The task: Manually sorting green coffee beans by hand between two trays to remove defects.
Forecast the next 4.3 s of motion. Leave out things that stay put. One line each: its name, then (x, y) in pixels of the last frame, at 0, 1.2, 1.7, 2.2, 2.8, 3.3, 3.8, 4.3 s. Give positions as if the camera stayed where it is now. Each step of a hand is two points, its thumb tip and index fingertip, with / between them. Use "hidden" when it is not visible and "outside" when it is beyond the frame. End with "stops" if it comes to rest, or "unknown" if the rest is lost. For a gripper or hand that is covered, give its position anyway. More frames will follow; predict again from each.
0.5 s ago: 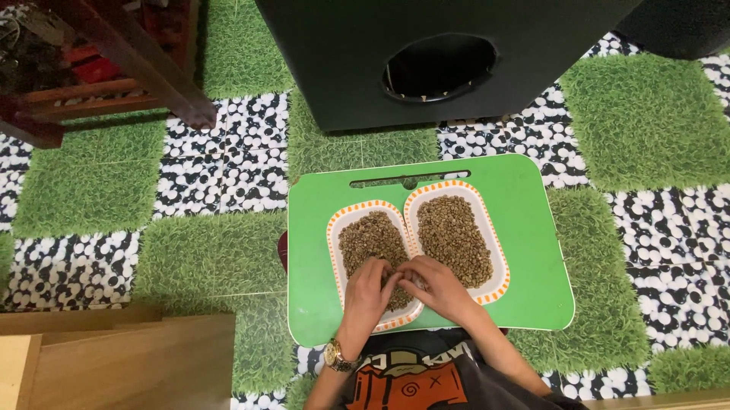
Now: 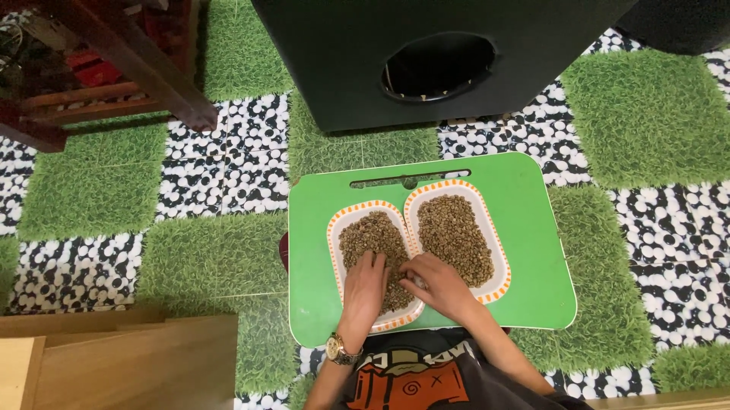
left hand: (389, 267)/(383, 260) (402, 262)/(401, 261) (420, 256)/(420, 254) (425, 267)/(427, 259) (399, 268)/(407, 272) (396, 271)/(404, 267) (396, 267)/(403, 260) (398, 267)/(405, 258)
right hand: (402, 281)/(402, 272) (552, 401)/(572, 387) unknown

